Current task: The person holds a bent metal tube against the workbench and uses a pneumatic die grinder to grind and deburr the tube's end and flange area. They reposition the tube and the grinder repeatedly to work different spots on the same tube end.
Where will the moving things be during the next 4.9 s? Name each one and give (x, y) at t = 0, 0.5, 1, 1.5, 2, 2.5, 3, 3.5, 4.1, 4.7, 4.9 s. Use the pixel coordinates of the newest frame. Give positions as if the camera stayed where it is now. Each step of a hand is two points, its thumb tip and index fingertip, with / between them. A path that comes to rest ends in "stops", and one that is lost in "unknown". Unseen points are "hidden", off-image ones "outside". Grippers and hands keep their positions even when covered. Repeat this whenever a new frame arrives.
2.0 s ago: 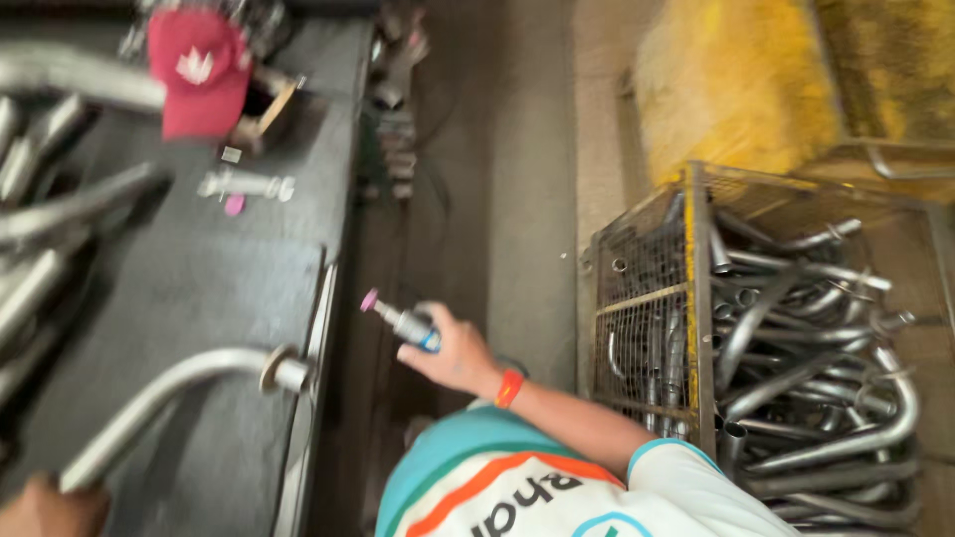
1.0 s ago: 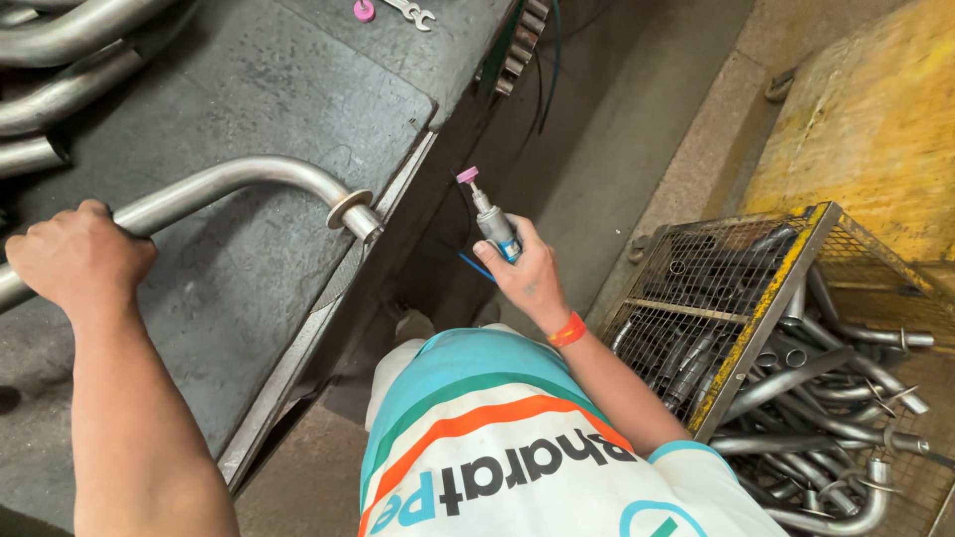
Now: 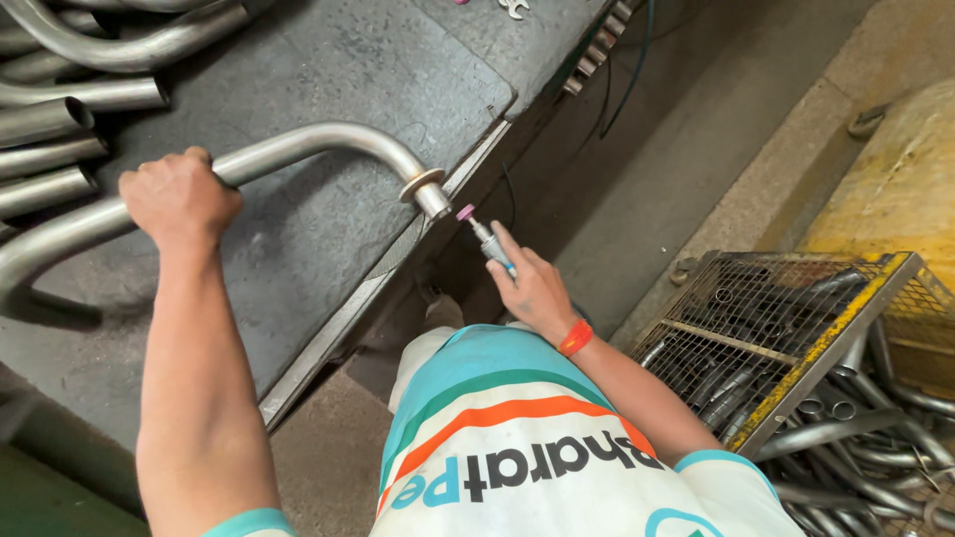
bent steel tube with flange: (236, 167) (250, 170) (250, 171) (248, 173) (249, 174) (250, 174) (258, 177) stops
pneumatic die grinder with pink stone: (494, 249) (487, 259) (481, 253) stops
left hand: (213, 190)/(203, 182) (224, 194)/(215, 186) (222, 196)/(213, 189) (220, 192)/(211, 188) (219, 195)/(212, 191) (219, 194)/(213, 190) (227, 196)/(220, 192) stops
right hand: (491, 264)/(496, 220) (488, 275)/(489, 233) (480, 269)/(482, 227) (473, 271)/(475, 230) (475, 268)/(477, 228) (476, 265)/(479, 227) (476, 268)/(480, 229) stops

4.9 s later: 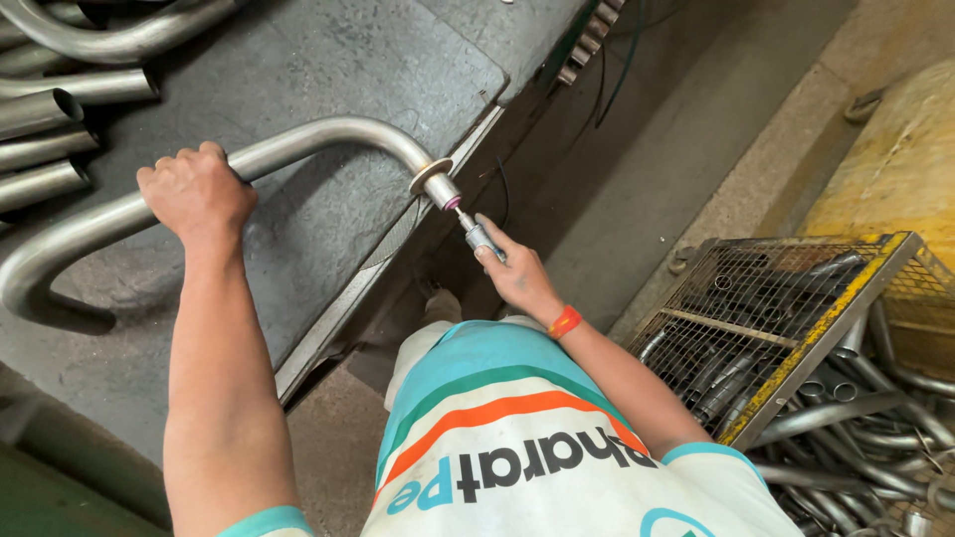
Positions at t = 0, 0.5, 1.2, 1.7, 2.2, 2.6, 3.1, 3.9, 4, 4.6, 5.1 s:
bent steel tube with flange: (251, 161) (252, 160) (237, 152) (240, 145) (243, 143) stops
pneumatic die grinder with pink stone: (477, 237) (481, 237) (511, 239) (467, 225) (476, 207) (494, 196) (474, 214) (472, 218) (483, 209) (482, 200) (471, 214)
left hand: (216, 180)/(212, 178) (218, 182)/(212, 178) (210, 178)/(199, 171) (211, 168)/(204, 165) (214, 165)/(208, 160) stops
right hand: (480, 250)/(480, 214) (481, 251)/(478, 215) (507, 255)/(520, 213) (470, 243)/(465, 200) (480, 223)/(477, 180) (494, 205)/(495, 173) (479, 231)/(474, 190) (480, 234)/(473, 196) (486, 221)/(483, 181) (486, 216)/(483, 174) (474, 228)/(470, 190)

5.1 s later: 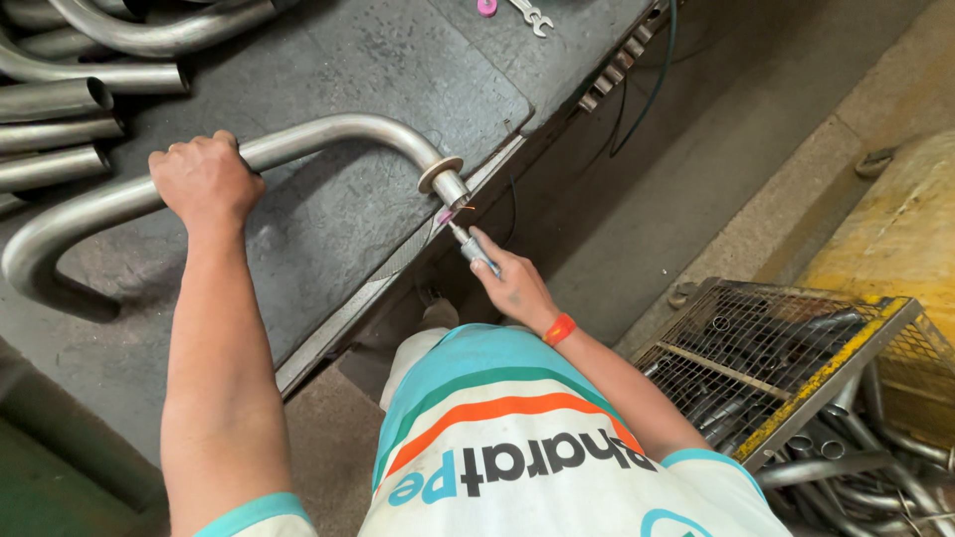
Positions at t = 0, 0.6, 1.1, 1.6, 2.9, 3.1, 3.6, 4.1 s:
bent steel tube with flange: (261, 152) (263, 153) (263, 155) (263, 154) (262, 160) (259, 161) (247, 158) (236, 154)
pneumatic die grinder with pink stone: (473, 249) (484, 242) (499, 231) (487, 240) (472, 219) (471, 215) (462, 213) (456, 216)
left hand: (233, 174)/(227, 164) (238, 177)/(229, 164) (235, 176)/(227, 165) (232, 175)/(226, 167) (229, 179)/(222, 176) (229, 176)/(221, 173) (224, 176)/(212, 169) (211, 172)/(200, 169)
right hand: (475, 263)/(474, 225) (486, 253)/(488, 221) (499, 242)/(504, 208) (489, 255)/(492, 216) (470, 226)/(476, 212) (468, 224)/(472, 212) (463, 222)/(468, 213) (456, 224)/(460, 213)

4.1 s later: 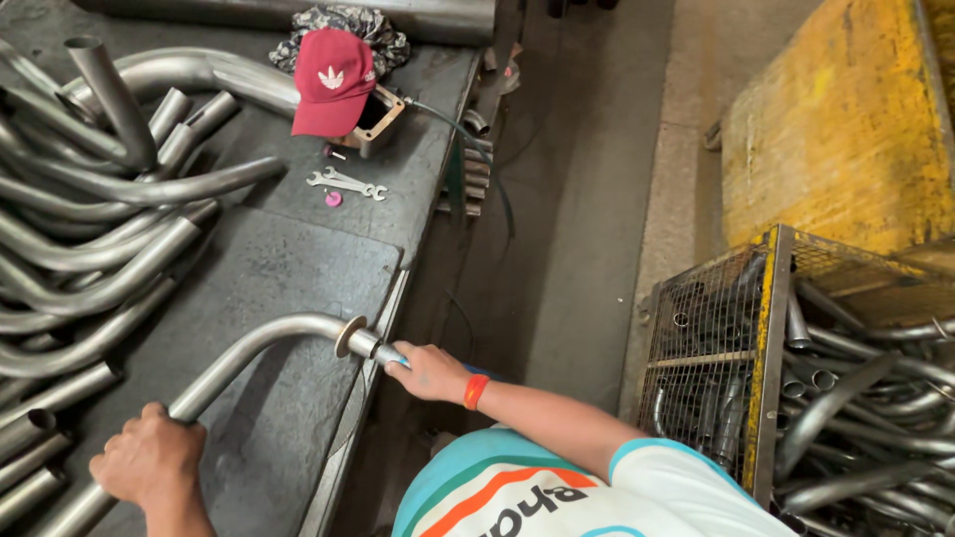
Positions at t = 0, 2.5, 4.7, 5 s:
bent steel tube with flange: (191, 403) (178, 400) hidden (205, 371)
left hand: (173, 430)/(163, 432) (168, 422)/(147, 417) unknown
right hand: (388, 362)/(392, 351) (382, 366)/(381, 347) (376, 369)/(382, 354) (374, 362)/(374, 366)

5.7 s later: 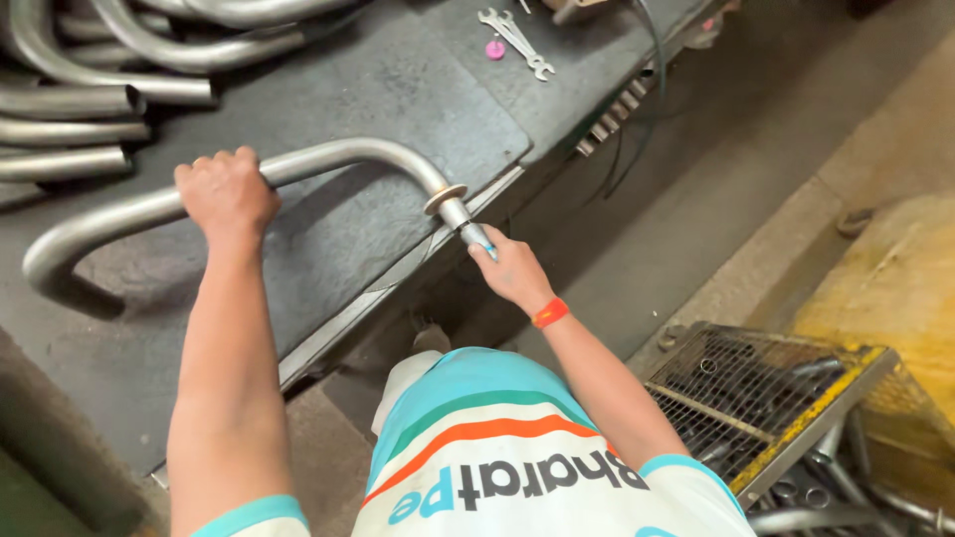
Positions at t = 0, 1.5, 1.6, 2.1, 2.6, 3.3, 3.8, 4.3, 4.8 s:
pneumatic die grinder with pink stone: (476, 237) (474, 241) (476, 238) (474, 239) (475, 239) (476, 239) (479, 239) (476, 241) (498, 270)
right hand: (472, 247)/(477, 225) (474, 241)/(477, 225) (474, 248)/(468, 240) (470, 246)/(471, 233) (470, 242)/(474, 224) (474, 245)/(477, 232) (478, 245)/(481, 230) (474, 249)/(471, 242) (490, 286)/(495, 261)

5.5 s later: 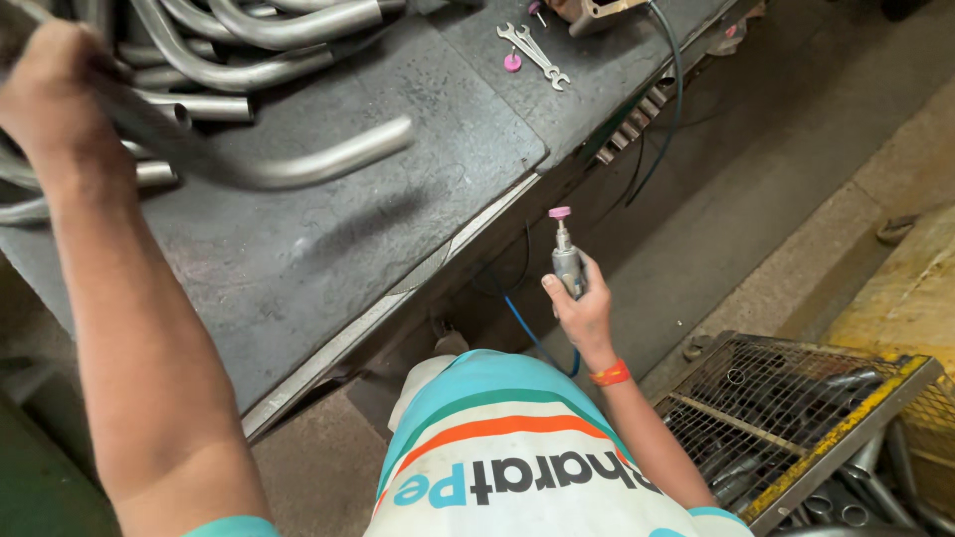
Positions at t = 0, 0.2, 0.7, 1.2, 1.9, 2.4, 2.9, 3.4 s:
bent steel tube with flange: (142, 122) (217, 140) (292, 187) (304, 184) (293, 186) stops
pneumatic die grinder with pink stone: (567, 264) (582, 248) (512, 211) (513, 210) (539, 287) (540, 288) (522, 290) (519, 280)
left hand: (92, 54)/(95, 65) (176, 120)/(161, 113) (270, 186)/(278, 186) (282, 193)/(271, 173) (261, 201)/(262, 196) stops
right hand: (548, 277)/(563, 252) (556, 255)/(578, 235) (488, 224)/(519, 209) (490, 220)/(517, 206) (525, 300)/(552, 265) (530, 302)/(545, 277) (519, 303)/(528, 267) (517, 293)/(525, 258)

